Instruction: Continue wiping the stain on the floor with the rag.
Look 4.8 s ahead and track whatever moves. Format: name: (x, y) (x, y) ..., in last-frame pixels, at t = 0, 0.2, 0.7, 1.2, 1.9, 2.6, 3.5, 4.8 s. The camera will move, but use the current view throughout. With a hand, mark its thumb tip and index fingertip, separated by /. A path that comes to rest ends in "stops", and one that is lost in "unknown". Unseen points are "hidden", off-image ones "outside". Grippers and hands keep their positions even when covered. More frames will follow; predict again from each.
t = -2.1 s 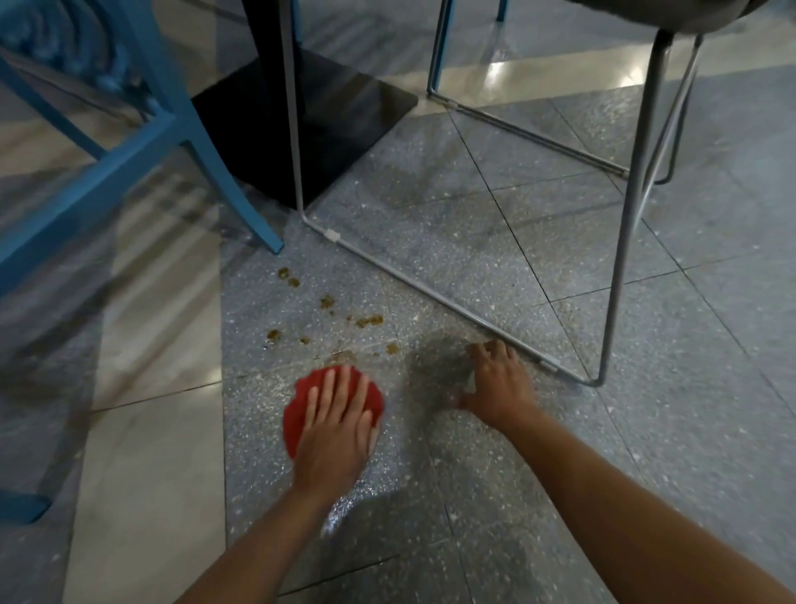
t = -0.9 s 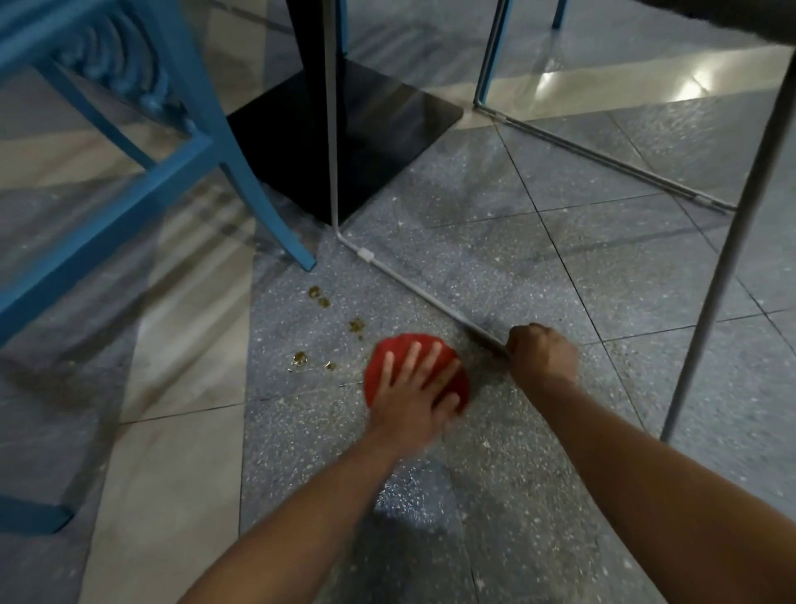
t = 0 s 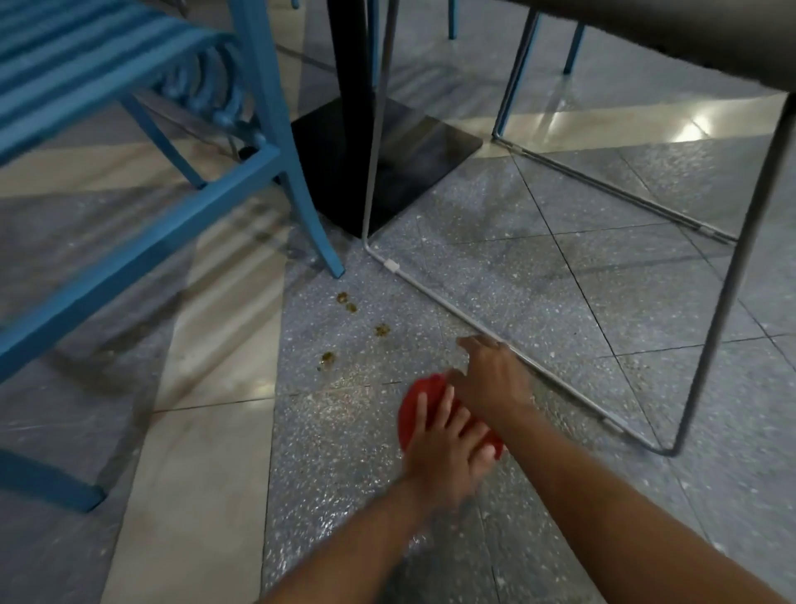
red rag: (445, 417) (364, 378) (322, 361) (350, 344) (359, 317) (362, 343) (541, 523) (304, 442)
left hand: (486, 453)/(486, 422) (404, 384)/(393, 352) (358, 358)/(350, 331) (390, 346)/(379, 317) (394, 321)/(389, 294) (400, 349)/(393, 321) (573, 587)/(587, 548) (345, 460)/(343, 418)
right hand: (450, 368)/(458, 334) (452, 360)/(469, 327) (437, 359)/(457, 328) (405, 361)/(422, 333) (414, 357)/(434, 328) (393, 382)/(400, 347) (523, 397)/(530, 350) (312, 436)/(323, 383)

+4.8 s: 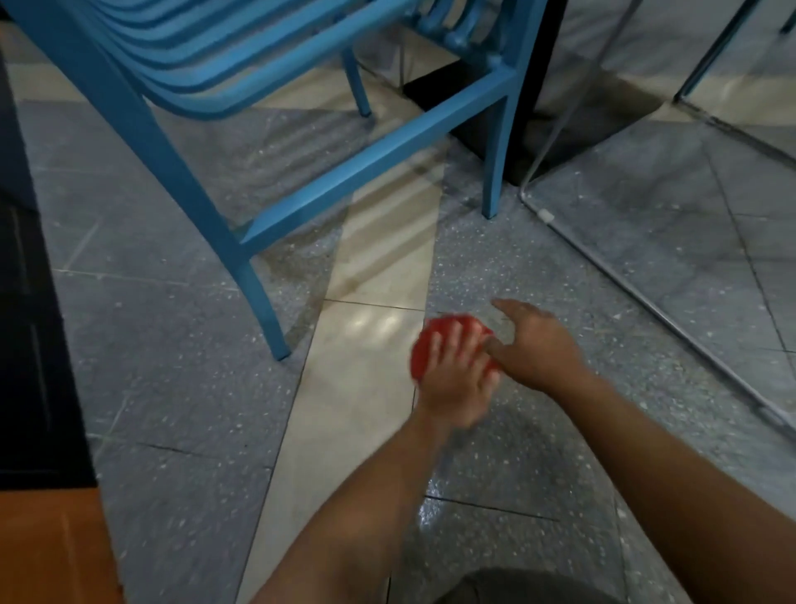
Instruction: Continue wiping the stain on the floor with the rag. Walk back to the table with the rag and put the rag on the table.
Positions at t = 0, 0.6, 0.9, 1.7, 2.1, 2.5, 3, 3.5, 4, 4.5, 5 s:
red rag: (454, 351) (467, 310) (443, 499) (405, 462) (586, 474) (585, 431) (583, 382) (543, 506) (359, 467) (619, 390) hidden
left hand: (492, 374)/(490, 341) (501, 324)/(497, 295) (460, 547)/(484, 500) (427, 512)/(440, 455) (628, 522)/(640, 484) unknown
right hand: (486, 339)/(496, 299) (510, 318)/(519, 280) (563, 311)/(573, 272) (605, 373)/(618, 339) (644, 391)/(655, 363) (739, 414)/(747, 385) (771, 419)/(782, 392) (567, 413)/(570, 376) (613, 392)/(619, 358) (676, 289)/(639, 331) unknown

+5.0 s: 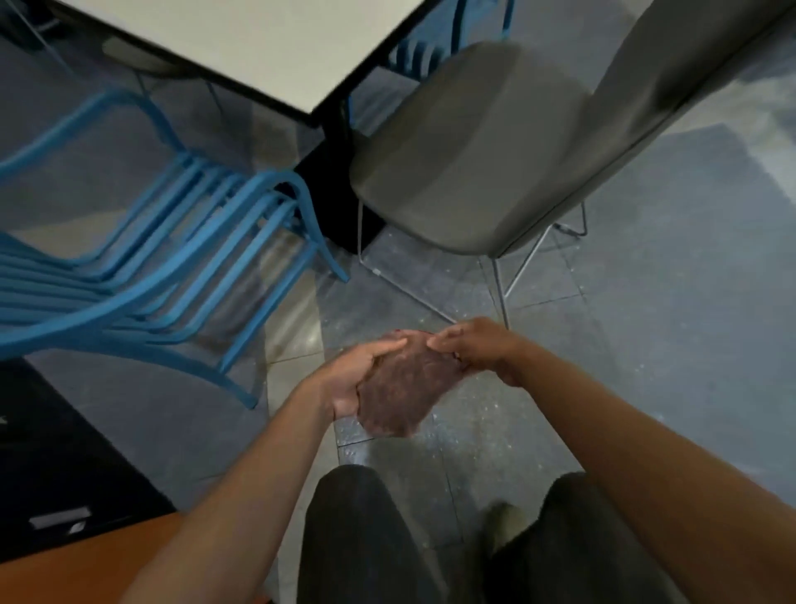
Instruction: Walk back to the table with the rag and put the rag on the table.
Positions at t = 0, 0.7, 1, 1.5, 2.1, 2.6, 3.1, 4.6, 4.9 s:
red rag: (408, 384) outside outside outside outside outside outside outside outside
left hand: (408, 343)/(426, 344) outside outside outside outside outside outside outside outside
right hand: (428, 346)/(431, 352) outside outside outside outside outside outside outside outside

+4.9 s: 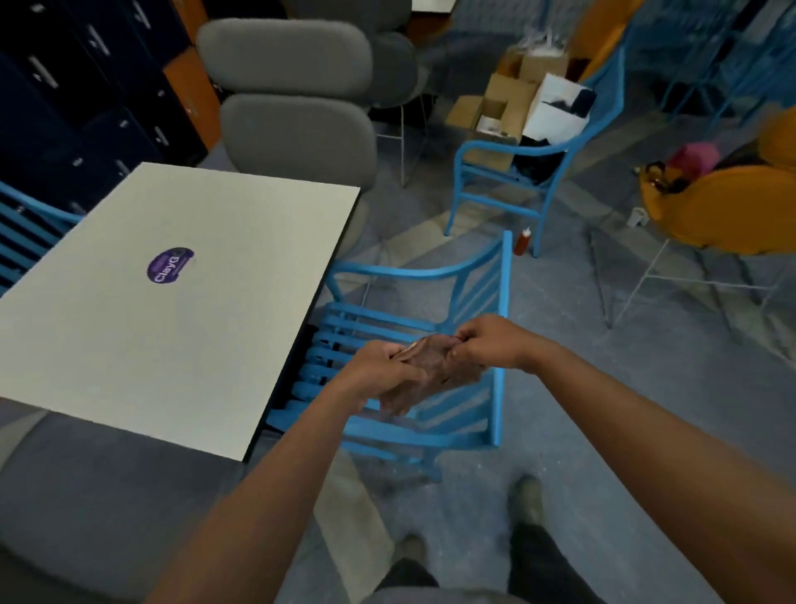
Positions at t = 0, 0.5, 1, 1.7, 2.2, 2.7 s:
red rag: (429, 370) (433, 301) (356, 277) (259, 249) (251, 228) (281, 182)
left hand: (425, 378)/(418, 373) (429, 308)/(419, 312) (350, 289)/(351, 282) (261, 248)/(261, 257) (249, 235)/(247, 241) (277, 192)/(277, 191)
right hand: (453, 357)/(458, 360) (446, 277)/(448, 279) (369, 255)/(374, 253) (265, 237)/(265, 239) (258, 211)/(256, 215) (289, 168)/(284, 172)

